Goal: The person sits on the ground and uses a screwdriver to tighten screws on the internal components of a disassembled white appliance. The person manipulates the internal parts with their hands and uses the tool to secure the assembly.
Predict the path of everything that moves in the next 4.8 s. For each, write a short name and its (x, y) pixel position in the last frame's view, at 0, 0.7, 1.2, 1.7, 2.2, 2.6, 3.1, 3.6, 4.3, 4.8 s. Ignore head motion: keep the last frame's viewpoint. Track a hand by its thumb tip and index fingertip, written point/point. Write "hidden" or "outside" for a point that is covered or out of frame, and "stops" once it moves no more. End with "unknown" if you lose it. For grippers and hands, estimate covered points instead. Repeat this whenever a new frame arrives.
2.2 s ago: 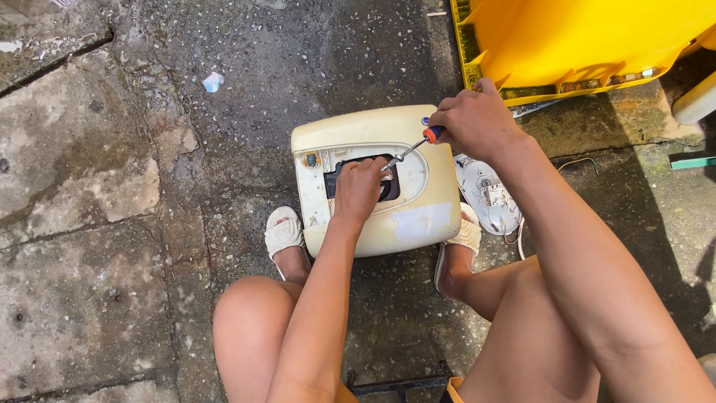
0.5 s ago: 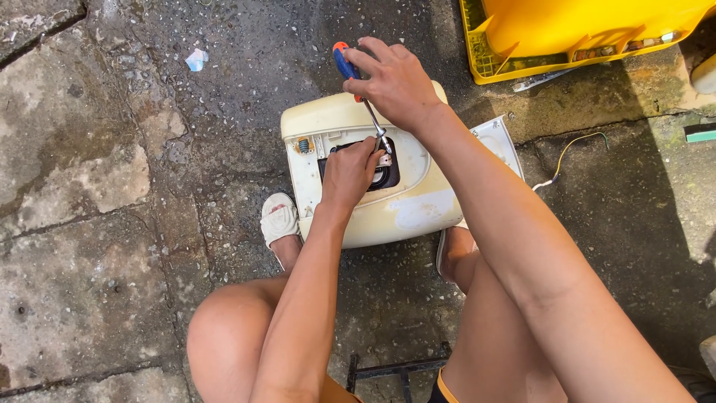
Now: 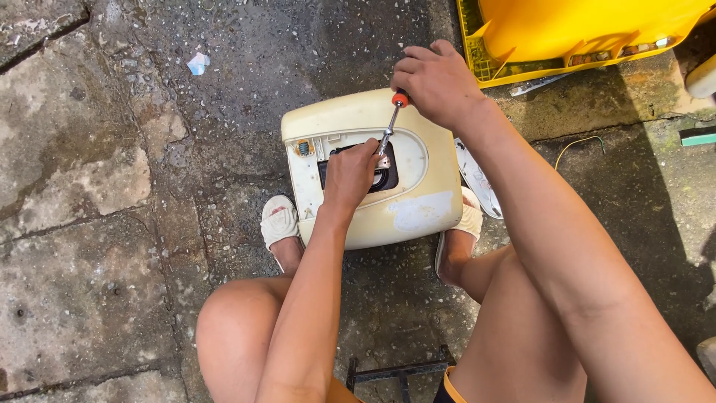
screwdriver with blue and orange handle: (399, 103) (420, 136) (388, 101) (392, 101) (383, 105) (387, 108) (394, 103) (377, 97) (374, 103) (412, 123)
metal socket wrench: (385, 139) (385, 159) (380, 154) (384, 146) (380, 137) (385, 147) (378, 140) (376, 137) (376, 142) (387, 149)
right hand: (409, 85)/(403, 92) (431, 141)/(428, 117) (399, 94)/(384, 87) (401, 98)/(390, 94) (390, 96)/(380, 94) (391, 101)/(383, 99) (402, 93)/(396, 95) (380, 82)/(371, 90) (374, 91)/(368, 95) (421, 128)/(417, 116)

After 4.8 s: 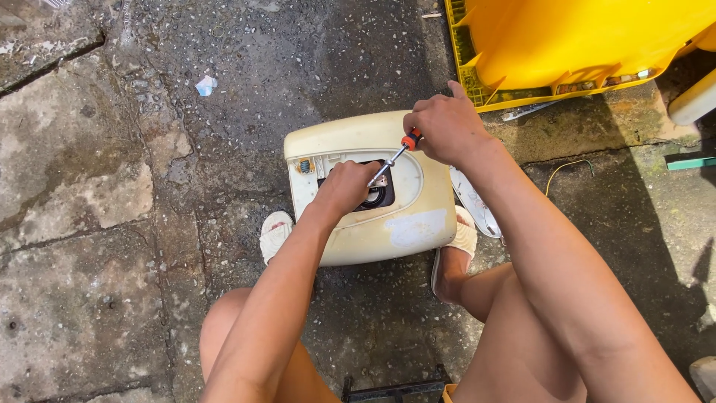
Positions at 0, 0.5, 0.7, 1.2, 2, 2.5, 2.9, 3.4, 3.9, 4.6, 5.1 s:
screwdriver with blue and orange handle: (408, 143) (391, 128) (380, 127) (371, 129) (393, 135) (410, 149) (381, 124) (363, 127) (371, 133) (380, 132) (403, 142)
metal socket wrench: (385, 168) (377, 159) (379, 159) (373, 159) (383, 164) (387, 168) (371, 152) (367, 156) (375, 160) (379, 160) (388, 164)
left hand: (366, 179)/(372, 181) (374, 173)/(366, 175) (375, 171)/(365, 176) (372, 171)/(362, 176) (371, 174)/(368, 177) (370, 179)/(373, 177) (368, 169)/(361, 169) (365, 170)/(359, 174) (372, 172)/(363, 177) stops
right hand: (417, 148)/(413, 137) (398, 118)/(391, 115) (385, 114)/(374, 119) (370, 123)/(364, 122) (403, 135)/(393, 123) (417, 157)/(419, 139) (390, 117)/(379, 112) (364, 120)/(355, 118) (373, 127)/(362, 124) (388, 118)/(374, 123) (413, 134)/(410, 132)

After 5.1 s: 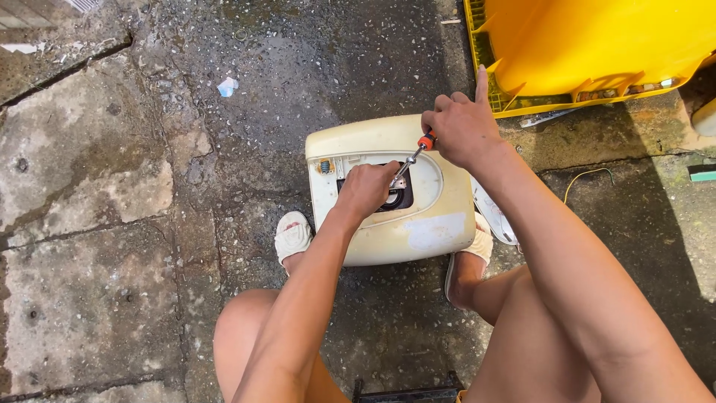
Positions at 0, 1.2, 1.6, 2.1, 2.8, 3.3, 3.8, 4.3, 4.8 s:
screwdriver with blue and orange handle: (424, 144) (393, 138) (397, 138) (400, 137) (417, 146) (423, 164) (393, 136) (386, 142) (395, 147)
metal socket wrench: (407, 166) (398, 168) (398, 164) (400, 164) (404, 166) (402, 177) (394, 161) (392, 165) (397, 167)
left hand: (375, 181)/(386, 179) (395, 179)/(384, 181) (394, 176)/(383, 180) (396, 177)/(388, 181) (390, 179)/(392, 179) (391, 184)/(388, 186) (390, 177)/(379, 181) stops
right hand: (434, 136)/(431, 134) (394, 128)/(377, 125) (400, 128)/(383, 125) (406, 134)/(393, 127) (426, 139)/(424, 130) (436, 162)/(443, 150) (398, 125)/(391, 130) (386, 132)/(382, 135) (376, 140)/(388, 134)

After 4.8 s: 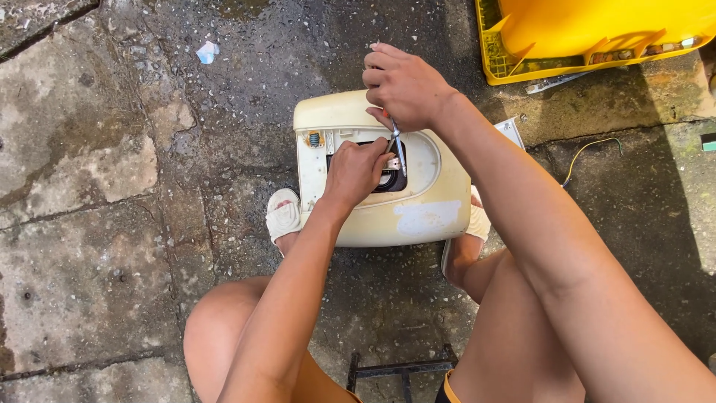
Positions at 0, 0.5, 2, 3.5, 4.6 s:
screwdriver with blue and orange handle: (390, 119) (399, 124) (384, 115) (379, 113) (417, 141)
right hand: (370, 111)/(383, 103) (397, 103)/(401, 108) (378, 102)/(380, 109) (367, 102)/(372, 101) (436, 135)/(433, 135)

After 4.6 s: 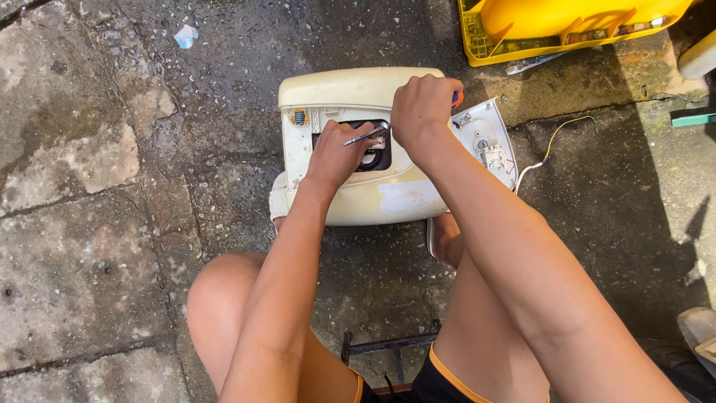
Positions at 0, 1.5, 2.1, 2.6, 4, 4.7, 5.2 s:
screwdriver with blue and orange handle: (398, 121) (387, 123) (370, 102) (355, 102) (390, 123) (403, 83) (381, 77)
metal socket wrench: (380, 129) (375, 132) (369, 117) (361, 119) (379, 133) (375, 113) (370, 115)
right hand: (417, 114)/(414, 114) (400, 110)/(398, 119) (368, 98)/(373, 88) (343, 72)/(349, 84) (396, 120)/(411, 108) (377, 89)/(406, 79) (360, 79)/(375, 72)

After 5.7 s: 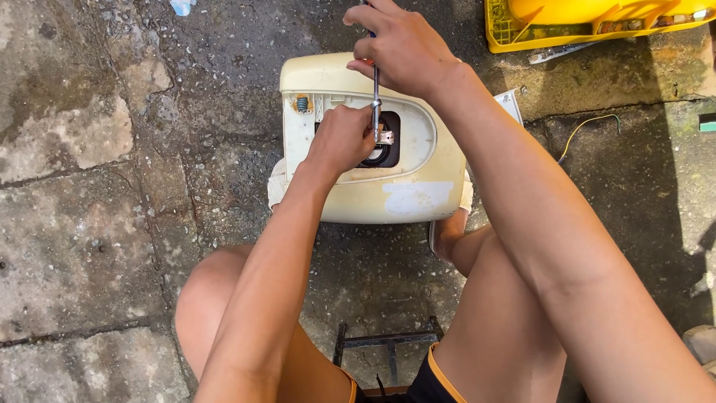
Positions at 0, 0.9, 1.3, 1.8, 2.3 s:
screwdriver with blue and orange handle: (375, 62) (400, 75) (415, 83) (429, 107) (429, 68)
metal socket wrench: (375, 111) (392, 124) (395, 123) (393, 131) (397, 104)
left hand: (363, 130)/(361, 131) (380, 133)/(376, 130) (377, 130)/(377, 130) (354, 138)/(378, 132) (387, 128)/(384, 118)
right hand: (350, 65)/(369, 58) (391, 56)/(402, 61) (418, 60)/(424, 65) (443, 104)/(444, 92) (398, 54)/(433, 73)

